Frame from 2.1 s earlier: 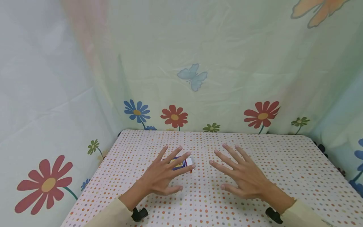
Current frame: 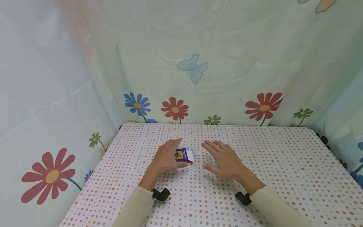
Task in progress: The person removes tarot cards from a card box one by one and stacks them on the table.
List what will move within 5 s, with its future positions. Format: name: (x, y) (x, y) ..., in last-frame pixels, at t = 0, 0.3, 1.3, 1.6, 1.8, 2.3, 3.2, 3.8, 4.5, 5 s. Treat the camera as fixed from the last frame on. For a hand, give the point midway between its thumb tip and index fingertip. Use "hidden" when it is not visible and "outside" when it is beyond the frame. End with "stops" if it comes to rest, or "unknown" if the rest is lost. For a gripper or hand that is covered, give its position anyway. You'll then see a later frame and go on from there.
purple tarot card box: (179, 155) (179, 155) (179, 155) (179, 155) (181, 154) (183, 150) (188, 154) (188, 159) stops
left hand: (193, 150) (193, 151) (190, 156) (191, 156) (192, 155) (195, 151) (202, 154) (202, 160) stops
right hand: (210, 154) (207, 151) (200, 147) (200, 147) (201, 144) (206, 142) (209, 151) (209, 158) (212, 159) (212, 158)

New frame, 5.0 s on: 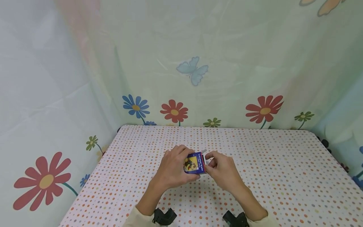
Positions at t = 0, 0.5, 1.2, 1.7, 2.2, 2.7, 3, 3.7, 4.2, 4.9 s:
purple tarot card box: (191, 164) (189, 162) (183, 158) (181, 157) stops
black, blue and red tarot card: hidden (203, 157) (201, 156) (203, 155) (206, 154) (210, 155) (211, 159) (211, 166) (211, 170) (210, 170)
left hand: (205, 165) (203, 163) (198, 159) (196, 158) (195, 158) (195, 159) (196, 159) (194, 157) stops
right hand: (212, 163) (213, 160) (219, 156) (221, 154) (226, 149) (230, 148) (228, 150) (227, 153) (225, 156) (220, 163)

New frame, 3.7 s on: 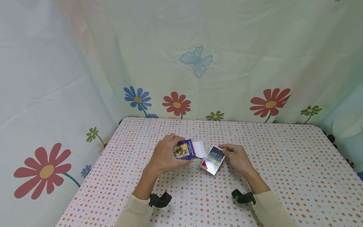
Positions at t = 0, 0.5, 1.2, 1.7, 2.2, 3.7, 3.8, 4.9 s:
black, blue and red tarot card: (213, 160) (212, 164) (211, 164) (215, 165) (217, 165) stops
right hand: (229, 148) (228, 150) (222, 157) (223, 160) (225, 161) (229, 165) (228, 162) (229, 157)

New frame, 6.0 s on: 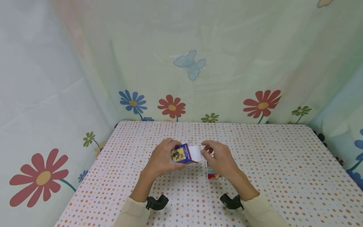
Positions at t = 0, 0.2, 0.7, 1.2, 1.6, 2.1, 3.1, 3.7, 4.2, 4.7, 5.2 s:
dark striped tarot card with white figure: hidden hidden hidden hidden (192, 151) (194, 151) (196, 149) (201, 148) (204, 148) (210, 152) (214, 160)
right hand: (209, 148) (206, 149) (200, 152) (201, 155) (201, 157) (203, 157) (211, 149) (221, 145) (223, 146) (227, 143) (226, 147)

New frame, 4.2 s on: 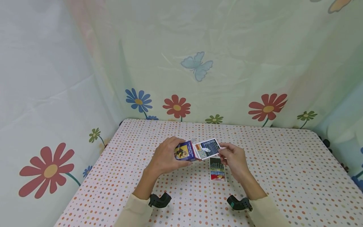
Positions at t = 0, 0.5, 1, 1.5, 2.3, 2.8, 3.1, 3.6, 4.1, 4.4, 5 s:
dark striped tarot card with white figure: (208, 149) (214, 152) (218, 160) (219, 166) (218, 167) (218, 168) (218, 168) (216, 172) stops
right hand: (227, 147) (230, 145) (229, 148) (228, 154) (229, 157) (229, 157) (229, 157) (229, 154) (220, 142) (210, 145) (203, 151)

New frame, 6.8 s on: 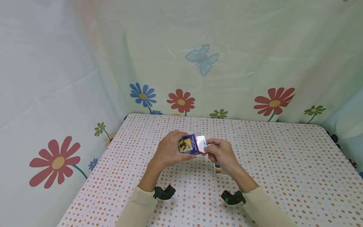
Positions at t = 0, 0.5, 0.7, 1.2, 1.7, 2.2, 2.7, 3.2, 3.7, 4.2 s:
white tarot card with colorful figure: (201, 143) (201, 143) (202, 143) (204, 143) (206, 143) (209, 145) (215, 146) (221, 149) (223, 154) (222, 161)
right hand: (212, 146) (214, 145) (216, 145) (220, 144) (225, 143) (227, 143) (231, 142) (237, 140) (235, 143) (233, 148)

